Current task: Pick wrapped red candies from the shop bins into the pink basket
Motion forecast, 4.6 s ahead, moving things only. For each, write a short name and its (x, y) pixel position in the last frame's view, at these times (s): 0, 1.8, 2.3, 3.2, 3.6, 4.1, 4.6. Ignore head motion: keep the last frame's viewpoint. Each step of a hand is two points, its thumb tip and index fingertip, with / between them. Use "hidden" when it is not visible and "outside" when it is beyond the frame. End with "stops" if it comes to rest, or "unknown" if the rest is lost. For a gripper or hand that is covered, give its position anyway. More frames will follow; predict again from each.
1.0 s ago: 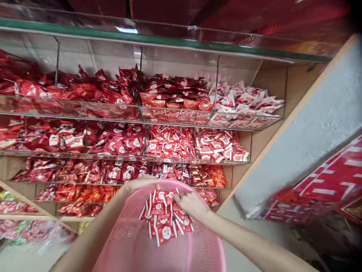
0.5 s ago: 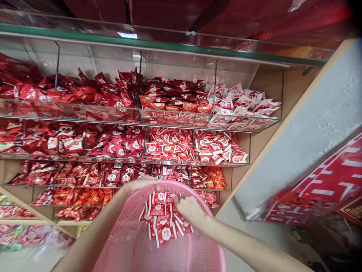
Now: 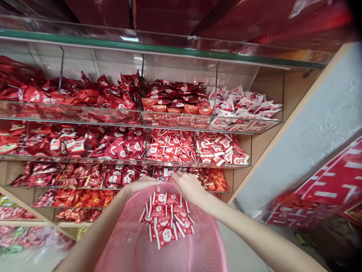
pink plastic basket: (162, 236) (160, 245) (161, 244) hidden hidden (163, 246) (164, 246)
red and white wrapped candy: hidden (161, 186) (163, 184) (166, 184) (168, 183) (174, 185) (172, 198)
left hand: (162, 182)/(162, 191) (159, 197)/(160, 197) (160, 196)/(163, 195) unknown
right hand: (177, 180)/(174, 180) (169, 184)/(170, 189) (170, 182)/(171, 185) (173, 179)/(171, 185) (167, 187)/(171, 191) (177, 186)/(176, 184) (177, 192)/(172, 193)

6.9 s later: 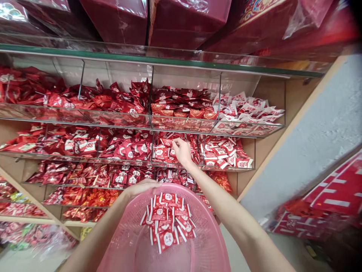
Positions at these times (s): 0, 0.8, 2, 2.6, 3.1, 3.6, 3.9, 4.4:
pink plastic basket: (165, 237) (166, 241) hidden (167, 242) (168, 244) (168, 243) (168, 241) (168, 237)
red and white wrapped candy: (173, 144) (173, 191) (185, 198) (184, 205) (174, 210) stops
right hand: (173, 141)/(171, 144) (184, 195)/(180, 190) (186, 190)/(184, 191) (183, 208)/(181, 198) (171, 215)/(167, 208) (173, 214)/(173, 211) (173, 213)/(173, 211) (176, 207)/(173, 209)

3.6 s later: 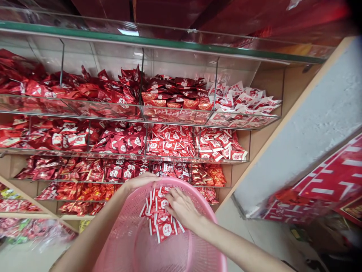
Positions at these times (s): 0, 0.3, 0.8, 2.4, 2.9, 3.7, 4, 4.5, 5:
pink plastic basket: (162, 234) (162, 233) (161, 229) (156, 233) (157, 233) (157, 232) (159, 231) (156, 227) (158, 230)
red and white wrapped candy: (167, 202) (167, 202) (166, 201) (170, 187) (170, 192) (173, 191) (174, 192) (171, 191) hidden
red and white wrapped candy: hidden hidden hidden hidden hidden hidden hidden (174, 140) (166, 164)
left hand: (161, 179)/(156, 189) (161, 179)/(156, 188) (162, 180)/(164, 183) (157, 182)/(163, 181) unknown
right hand: (167, 207)/(167, 203) (167, 205)/(168, 203) (170, 200)/(168, 202) (173, 188)/(173, 185) (175, 189)/(170, 186) (174, 184)/(172, 184) (173, 149)/(172, 147) (171, 144)/(168, 145) (170, 179)/(165, 175)

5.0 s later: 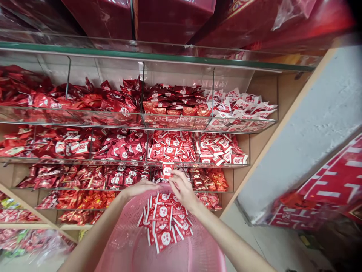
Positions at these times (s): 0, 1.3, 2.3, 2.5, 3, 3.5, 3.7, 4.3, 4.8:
pink plastic basket: (161, 238) (161, 247) (161, 246) (161, 246) (162, 242) (164, 240) (163, 241) (161, 246) (160, 247)
red and white wrapped candy: (167, 170) (166, 199) (163, 199) (163, 199) (164, 199) (163, 196) (163, 196) (161, 198) (159, 200)
right hand: (172, 184)/(167, 181) (173, 197)/(167, 200) (168, 194)/(164, 195) (174, 189)/(169, 189) (180, 189)/(175, 187) (178, 151)/(179, 154) (173, 152)/(178, 154) (173, 152)/(176, 154) (177, 148)/(177, 150)

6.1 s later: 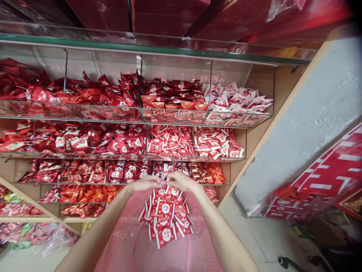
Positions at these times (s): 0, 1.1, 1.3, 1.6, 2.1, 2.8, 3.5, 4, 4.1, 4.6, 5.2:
pink plastic basket: (161, 236) (162, 233) (162, 232) (161, 230) (159, 228) (160, 232) (161, 234) stops
red and white wrapped candy: (174, 191) (172, 191) (171, 191) (170, 188) (166, 188) hidden hidden hidden hidden hidden hidden
red and white wrapped candy: hidden hidden hidden hidden (169, 146) (166, 185) (165, 189) (167, 185) (169, 185) (146, 222) (141, 213)
left hand: (164, 185)/(162, 188) (164, 185)/(163, 188) (163, 185)/(162, 187) (163, 182)/(160, 185) (157, 182)/(156, 184) (158, 182)/(162, 184) (160, 188)/(158, 190) (160, 181)/(161, 187) (159, 182)/(161, 186) (163, 183)/(165, 187) (162, 182)/(163, 187)
right hand: (169, 184)/(169, 186) (166, 186)/(169, 187) (166, 173)/(168, 177) (166, 153)/(165, 153) (167, 145)/(166, 148) (172, 181)/(171, 186) (174, 184)/(175, 187) (177, 180)/(176, 182) (177, 181)/(177, 182) (151, 207)/(151, 212) (142, 204)/(140, 203)

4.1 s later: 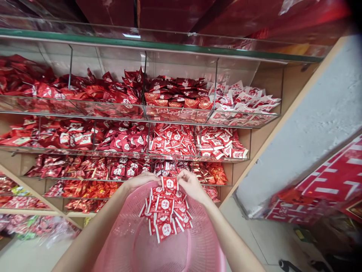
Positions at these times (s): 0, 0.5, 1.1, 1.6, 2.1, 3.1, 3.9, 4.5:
pink plastic basket: (161, 234) (163, 234) (160, 234) (161, 233) (163, 229) (164, 227) stops
red and white wrapped candy: (170, 184) (147, 219) (142, 210) (143, 209) (146, 207) (147, 203) (148, 202) (150, 202)
red and white wrapped candy: hidden hidden hidden hidden hidden (198, 139) (172, 188) (173, 186)
left hand: (160, 180)/(162, 185) (164, 181)/(166, 185) (164, 180)/(165, 185) (166, 181)/(166, 186) (166, 181)/(167, 185) (166, 179)/(166, 185) (165, 184)/(170, 183) (168, 187)/(168, 187)
right hand: (179, 180)/(179, 181) (152, 205)/(151, 209) (143, 201)/(141, 201) (147, 198)/(146, 197) (152, 191)/(153, 192) (195, 143)/(196, 144) (179, 187)/(176, 187) (181, 182)/(181, 188)

